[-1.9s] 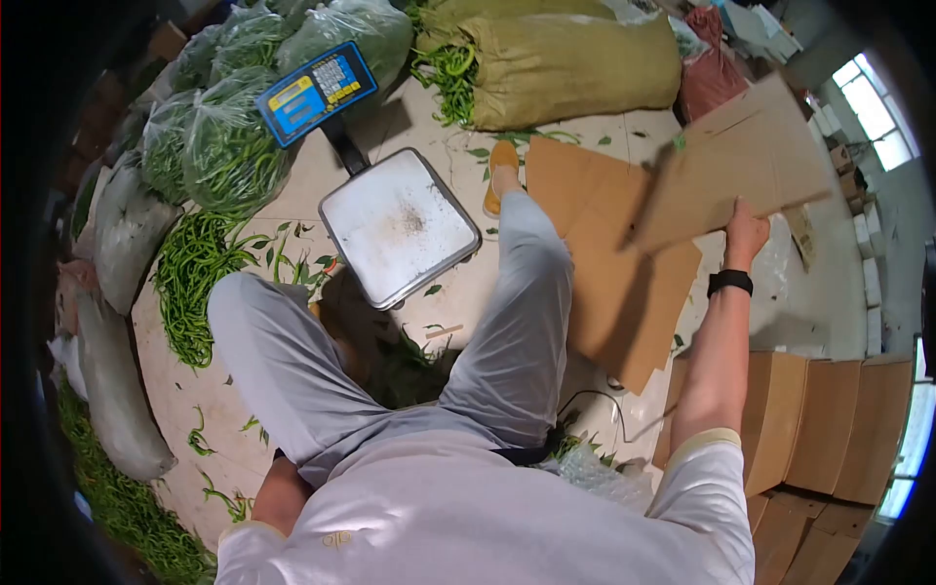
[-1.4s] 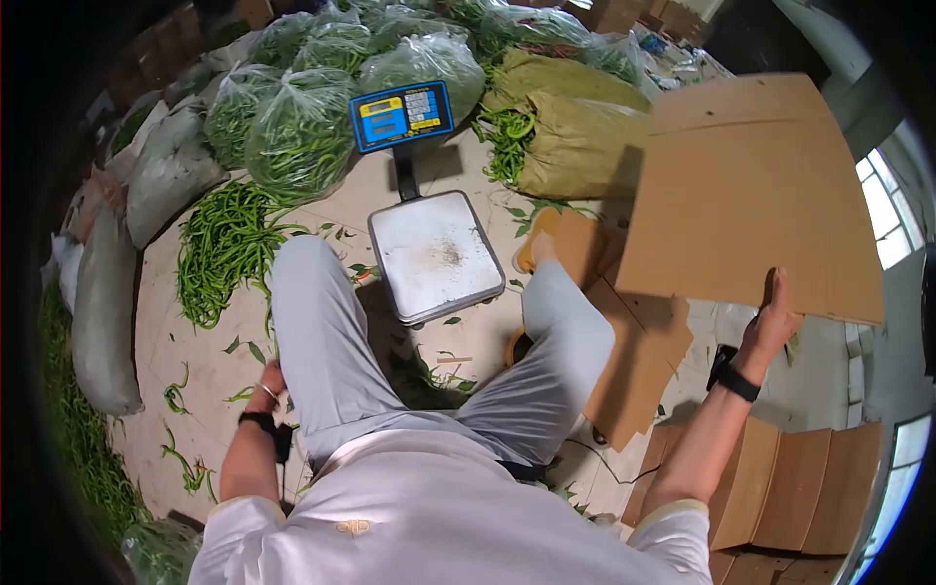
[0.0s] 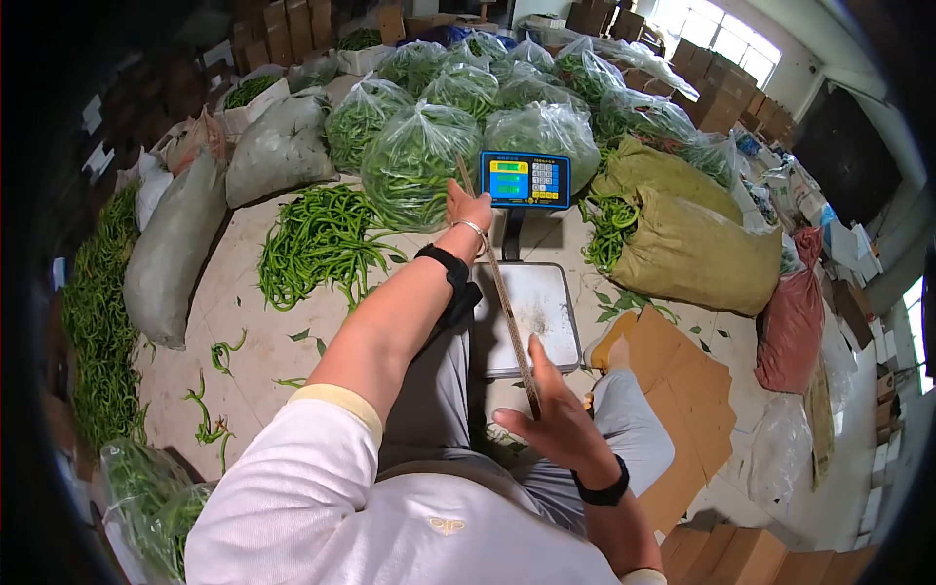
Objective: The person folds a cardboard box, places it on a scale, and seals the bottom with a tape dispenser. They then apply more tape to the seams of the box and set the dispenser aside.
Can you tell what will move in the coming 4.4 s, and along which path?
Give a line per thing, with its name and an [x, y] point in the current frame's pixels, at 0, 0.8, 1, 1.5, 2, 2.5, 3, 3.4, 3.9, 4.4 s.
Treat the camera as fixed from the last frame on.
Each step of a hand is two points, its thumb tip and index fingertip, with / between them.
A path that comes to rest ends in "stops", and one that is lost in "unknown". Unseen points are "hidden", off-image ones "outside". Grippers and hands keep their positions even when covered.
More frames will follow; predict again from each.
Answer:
brown cardboard box: [500, 292] [501, 300] [505, 300] [518, 300] [540, 306] [542, 305] [551, 279] [563, 253] [578, 257] [556, 256]
left hand: [487, 193]/[448, 180] [470, 143]/[438, 138] [474, 142]/[442, 137] [496, 154]/[465, 147] [498, 149]/[483, 154] [481, 156]/[471, 156] [478, 165]/[470, 164] [490, 183]/[485, 182] [547, 220]/[546, 196] [507, 261]/[497, 261]
right hand: [516, 408]/[542, 339] [556, 448]/[559, 397] [557, 452]/[561, 398] [561, 425]/[567, 374] [588, 370]/[582, 349] [598, 405]/[603, 367] [647, 367]/[646, 370] [663, 288]/[670, 302] [630, 329]/[637, 319] [610, 334]/[606, 321]

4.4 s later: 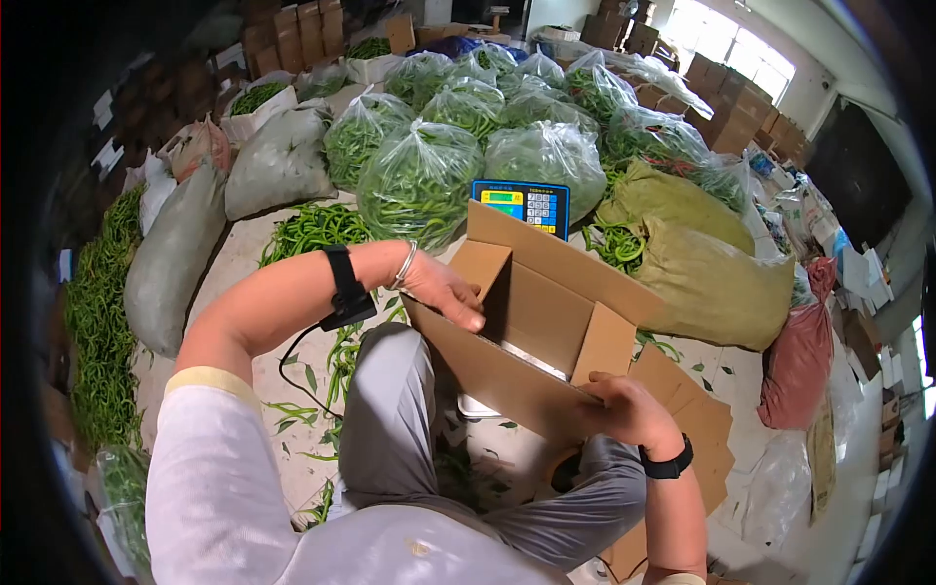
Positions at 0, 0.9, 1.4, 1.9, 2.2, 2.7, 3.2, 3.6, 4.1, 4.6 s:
left hand: [475, 328]/[471, 318] [509, 312]/[516, 287] [506, 315]/[530, 267] [508, 318]/[531, 265] [511, 310]/[526, 281] [484, 275]/[469, 243] [496, 256]/[490, 231] [503, 253]/[499, 231] [508, 249]/[509, 226] [512, 250]/[514, 228]
right hand: [587, 413]/[585, 397] [576, 355]/[590, 328] [568, 273]/[600, 240] [546, 336]/[576, 289] [541, 354]/[565, 309] [597, 365]/[620, 336] [591, 387]/[610, 367] [601, 384]/[604, 370] [587, 395]/[592, 378] [582, 397]/[591, 380]

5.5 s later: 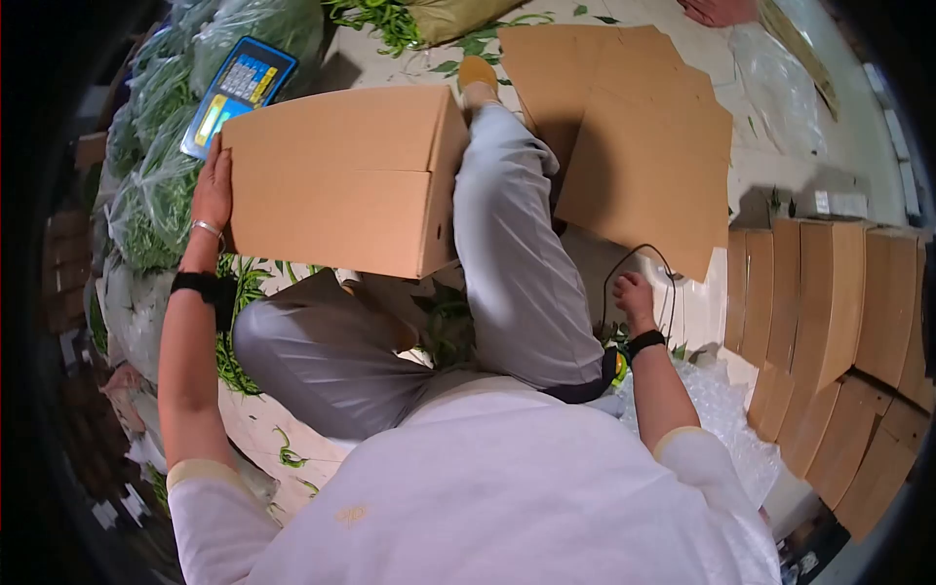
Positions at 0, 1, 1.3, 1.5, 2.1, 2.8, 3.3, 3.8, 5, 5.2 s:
brown cardboard box: [344, 180] [354, 194] [349, 185] [352, 182] [350, 163] [367, 187] [361, 188] [365, 188] [365, 192] [361, 194]
yellow tape dispenser: hidden hidden hidden hidden [697, 105] [130, 266] [129, 291] [129, 298] [132, 317] [133, 324]
used-up white tape roll: hidden hidden hidden hidden [672, 135] [240, 233] [243, 238] [243, 241] [253, 236] [250, 240]
left hand: [225, 151]/[218, 134] [224, 154]/[214, 136] [222, 154]/[211, 137] [220, 155]/[209, 139] [217, 161]/[205, 145] [220, 167]/[209, 147] [219, 169]/[207, 149] [224, 166]/[214, 143] [225, 165]/[206, 145] [171, 169]/[181, 151]
right hand: [619, 275]/[616, 270] [555, 187]/[560, 182] [477, 169]/[480, 162] [526, 187]/[525, 177] [700, 124]/[717, 87] [230, 231]/[213, 164] [253, 244]/[222, 172] [252, 250]/[226, 181] [251, 239]/[230, 165] [250, 248]/[232, 167]

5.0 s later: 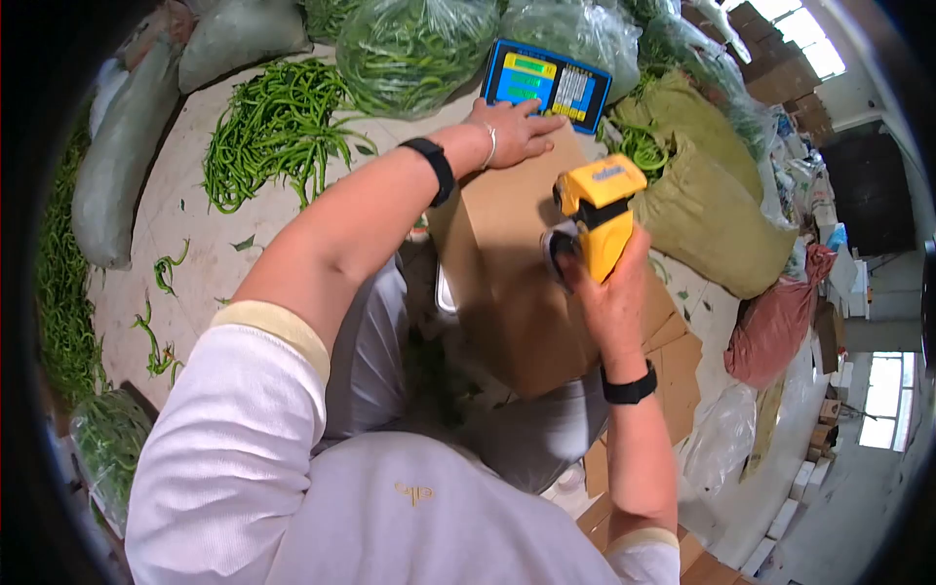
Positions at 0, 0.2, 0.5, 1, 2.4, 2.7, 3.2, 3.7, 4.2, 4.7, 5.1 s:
brown cardboard box: [519, 260] [515, 257] [515, 257] [515, 257] [515, 257] [515, 257] [515, 257] [515, 257] [518, 254] [516, 224] [528, 248]
yellow tape dispenser: [598, 214] [603, 224] [603, 225] [602, 219] [623, 257] [609, 217] [577, 218] [572, 205] [567, 203] [565, 202] [579, 210]
used-up white tape roll: [560, 254] [562, 258] [561, 266] [562, 268] [572, 278] [564, 252] hidden hidden hidden hidden [588, 286]
left hand: [549, 145]/[558, 112] [587, 120]/[582, 109] [606, 166]/[592, 182] [579, 163]/[579, 170] [587, 229]/[585, 221] [575, 192]/[573, 195] [493, 53]/[472, 64] [489, 61]/[475, 77] [472, 166]/[467, 170] [516, 112]/[499, 129] [547, 139]/[526, 144]
right hand: [565, 259]/[619, 220] [564, 266]/[623, 229] [564, 269]/[628, 236] [561, 266]/[626, 235] [571, 283]/[641, 257] [567, 256]/[654, 210] [572, 267]/[603, 192] [562, 262]/[594, 191] [557, 255]/[590, 190] [567, 254]/[591, 186] [577, 241]/[601, 193]

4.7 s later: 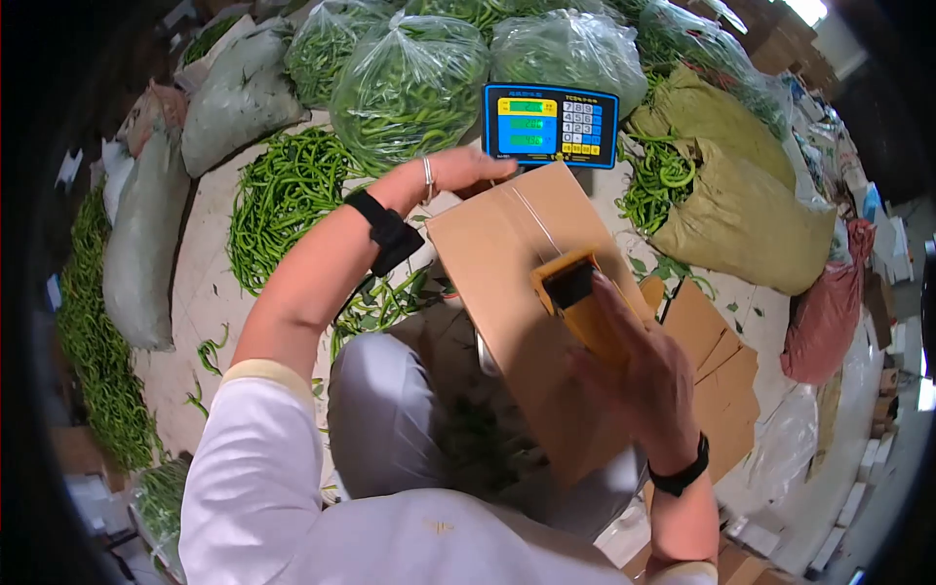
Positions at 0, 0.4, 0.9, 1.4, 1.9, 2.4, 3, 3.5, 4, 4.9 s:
brown cardboard box: [538, 310] [550, 333] [574, 338] [576, 341] [566, 327] [562, 335] [558, 322] [574, 331] [573, 319] [573, 319]
yellow tape dispenser: [581, 304] [578, 293] [652, 445] [663, 472] [658, 440] [636, 428] [633, 426] [732, 464] [714, 575] [636, 582]
used-up white tape roll: hidden [597, 371] [645, 403] [684, 430] [715, 452] [693, 397] [667, 394] [762, 483] [666, 541] [598, 551]
left hand: [518, 178]/[505, 196] [556, 210]/[537, 210] [563, 200]/[525, 203] [573, 204]/[534, 209] [564, 199]/[528, 193] [562, 202]/[519, 195] [557, 197]/[519, 191] [559, 191]/[537, 157] [703, 554]/[719, 507] [601, 584]/[615, 572]
right hand: [589, 361]/[607, 282] [595, 359]/[619, 290] [653, 495]/[680, 439] [659, 522]/[691, 471] [674, 469]/[681, 434] [614, 435]/[629, 410] [608, 450]/[614, 422] [728, 485]/[753, 461] outside/[702, 575] outside

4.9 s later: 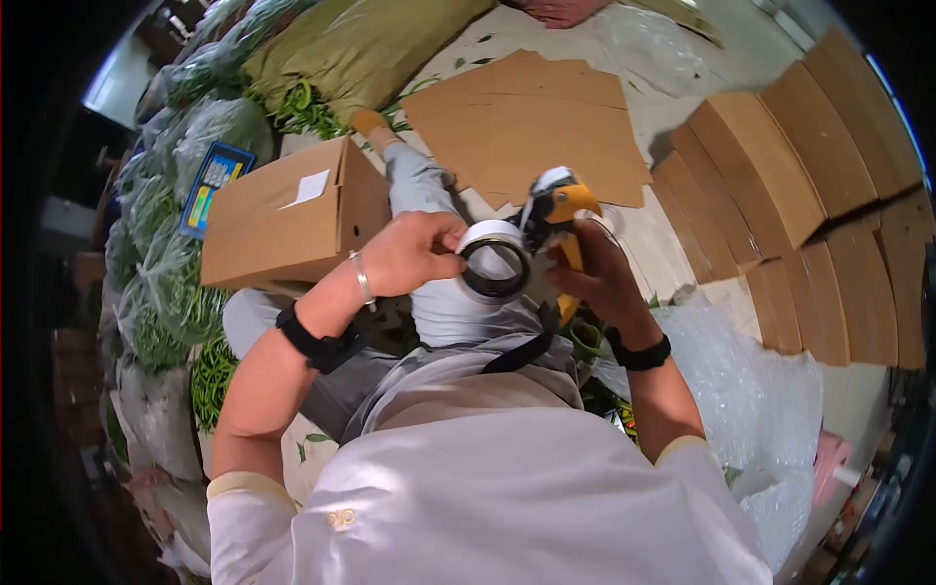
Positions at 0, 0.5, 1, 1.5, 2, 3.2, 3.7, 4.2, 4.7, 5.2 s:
yellow tape dispenser: [562, 227] [613, 253] [603, 283] [578, 288] [528, 233] hidden hidden hidden hidden hidden
used-up white tape roll: [493, 262] [419, 238] [523, 96] [591, 23] hidden hidden hidden hidden hidden hidden
full clear tape roll: [605, 221] [605, 221] [605, 221] [605, 221] [595, 202] [189, 294] [172, 344] [220, 382] [241, 448] [212, 403]
left hand: [456, 267]/[460, 245] [404, 234]/[420, 219] [465, 83]/[458, 103] [339, 162]/[353, 157] [275, 236]/[295, 221] [298, 285]/[260, 229] [265, 308]/[250, 299] [271, 322]/[255, 320] [252, 370]/[248, 365] [254, 334]/[250, 341]
right hand: [552, 276]/[555, 232] [607, 253]/[609, 267] [599, 282]/[602, 289] [576, 284]/[579, 289] [574, 231]/[592, 223] [368, 276]/[346, 244] [338, 307]/[308, 288] [333, 321]/[326, 281] [304, 357]/[274, 328] [290, 319]/[268, 299]

